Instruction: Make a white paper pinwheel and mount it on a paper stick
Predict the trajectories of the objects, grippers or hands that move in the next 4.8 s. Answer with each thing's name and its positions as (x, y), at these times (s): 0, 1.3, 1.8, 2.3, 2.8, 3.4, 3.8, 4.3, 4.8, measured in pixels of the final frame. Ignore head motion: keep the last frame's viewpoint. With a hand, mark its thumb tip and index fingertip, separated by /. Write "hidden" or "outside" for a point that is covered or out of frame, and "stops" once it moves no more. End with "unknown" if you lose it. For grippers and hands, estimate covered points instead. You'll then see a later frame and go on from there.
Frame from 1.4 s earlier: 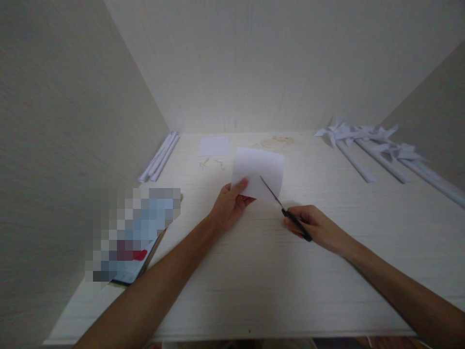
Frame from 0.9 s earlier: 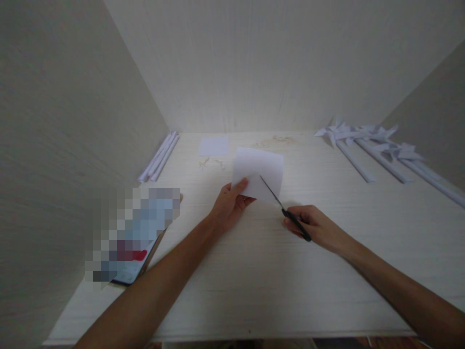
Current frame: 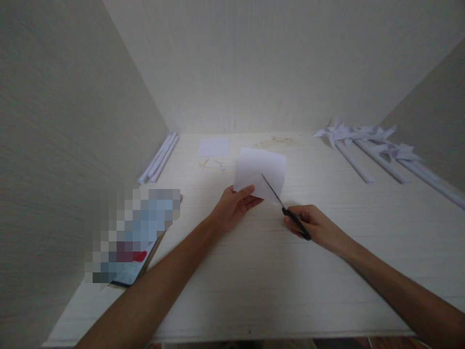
white paper square: (260, 174) (240, 164) (243, 168) (241, 169) (271, 196) (275, 181) (271, 178) (260, 172) (250, 171)
black-handled scissors: (284, 207) (286, 207) (285, 210) (288, 203) (321, 184) (318, 186) (313, 188) (303, 190) (302, 197)
left hand: (254, 187)/(256, 183) (240, 178)/(240, 175) (248, 182)/(244, 171) (249, 181)/(242, 168) (273, 216)/(272, 201) (248, 178)/(265, 188) (267, 192)/(267, 193) (258, 183)/(259, 194) (256, 187)/(252, 198)
right hand: (280, 218)/(298, 229) (281, 220)/(298, 231) (280, 221)/(298, 232) (285, 214)/(297, 228) (295, 198)/(302, 196) (289, 201)/(300, 199) (285, 205)/(293, 202) (288, 204)/(289, 206) (305, 213)/(286, 218)

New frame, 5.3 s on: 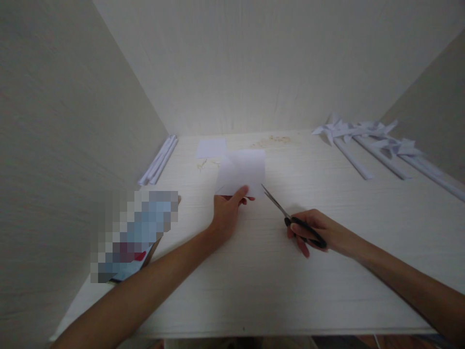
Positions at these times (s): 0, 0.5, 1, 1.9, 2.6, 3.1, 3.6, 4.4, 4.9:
right hand: (287, 226)/(291, 240) (284, 229)/(292, 241) (284, 230)/(291, 241) (286, 229)/(292, 242) (286, 227)/(299, 242) stops

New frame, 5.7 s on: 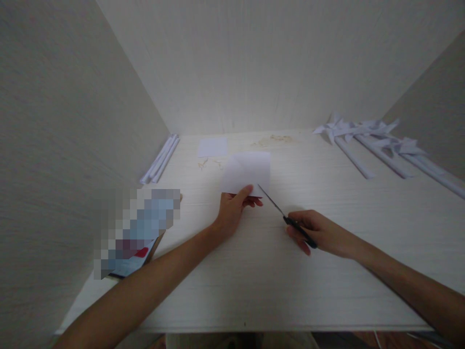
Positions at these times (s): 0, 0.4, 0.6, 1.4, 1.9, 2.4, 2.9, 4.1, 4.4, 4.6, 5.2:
white paper square: (247, 174) (248, 175) (250, 175) (253, 177) (253, 179) (253, 179) (252, 180) (256, 184) stops
left hand: (255, 186)/(256, 195) (256, 187)/(258, 201) (257, 188)/(260, 203) (261, 192)/(264, 208) (261, 192)/(263, 207) (260, 192)/(264, 205) (257, 187)/(262, 201) (263, 194)/(269, 214) stops

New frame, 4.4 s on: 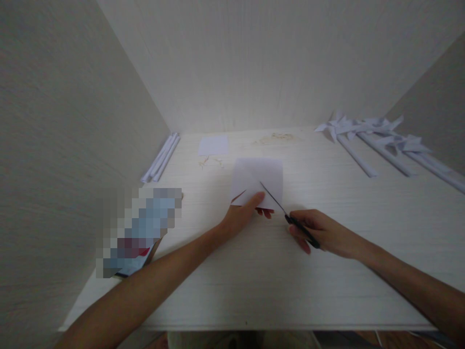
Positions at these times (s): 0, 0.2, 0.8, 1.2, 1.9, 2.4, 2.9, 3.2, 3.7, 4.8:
white paper square: (257, 182) (257, 182) (257, 183) (243, 171) (274, 187) (270, 187) (241, 172) (234, 171) (240, 173) (240, 173)
black-handled scissors: (287, 214) (287, 214) (287, 215) (286, 215) (321, 185) (318, 189) (291, 204) (291, 207) (290, 210) (290, 212)
left hand: (264, 193)/(270, 213) (263, 193)/(270, 212) (265, 193)/(269, 214) (248, 182)/(246, 174) (265, 193)/(264, 189) (278, 207)/(277, 216) (253, 184)/(261, 199) (247, 180)/(248, 180) (252, 183)/(256, 184) (252, 185)/(258, 189)
right hand: (283, 229)/(299, 240) (283, 229)/(300, 240) (284, 231)/(299, 239) (284, 235)/(300, 240) (295, 202)/(305, 201) (289, 208)/(299, 205) (293, 216)/(295, 223) (295, 218)/(296, 226) (293, 220)/(295, 227) (291, 223)/(294, 228)

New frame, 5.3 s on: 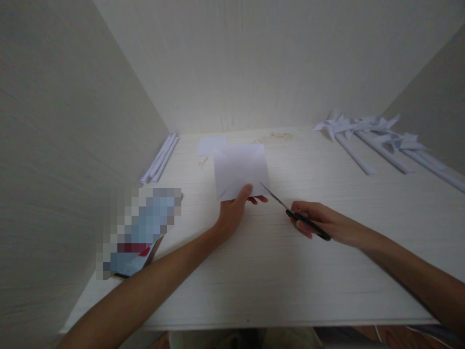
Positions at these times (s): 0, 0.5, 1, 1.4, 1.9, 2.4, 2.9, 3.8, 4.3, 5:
white paper square: (241, 172) (241, 172) (242, 171) (241, 171) (242, 170) (242, 170) (242, 170) (251, 178) stops
left hand: (252, 183)/(256, 188) (252, 184)/(256, 191) (252, 184)/(256, 191) (252, 184)/(254, 191) (252, 184)/(253, 189) (251, 184)/(253, 189) (253, 185)/(254, 189) (260, 192)/(266, 214) (263, 194)/(270, 213) (262, 193)/(271, 211)
right hand: (293, 220)/(299, 227) (291, 222)/(307, 232) (290, 225)/(307, 232) (289, 224)/(308, 232) (288, 223)/(307, 232) (289, 223)/(307, 232) (288, 229)/(305, 233) (291, 238)/(303, 235) (291, 236)/(302, 235) (290, 233)/(304, 234)

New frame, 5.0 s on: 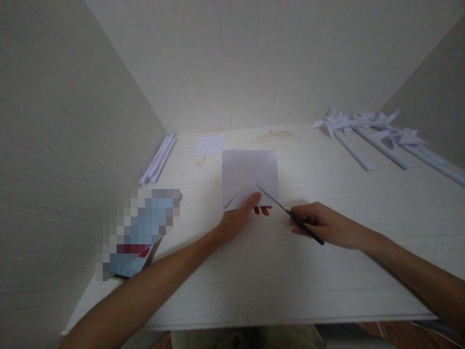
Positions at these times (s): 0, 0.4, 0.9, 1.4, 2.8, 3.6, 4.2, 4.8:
white paper square: (250, 178) (250, 178) (249, 178) (249, 178) (256, 181) (257, 181) (256, 182) (228, 169)
left hand: (260, 193)/(269, 210) (259, 192)/(267, 210) (259, 192)/(268, 211) (258, 192)/(267, 211) (264, 197)/(272, 216) (264, 196)/(272, 216) (265, 197)/(272, 217) (243, 179)/(247, 192)

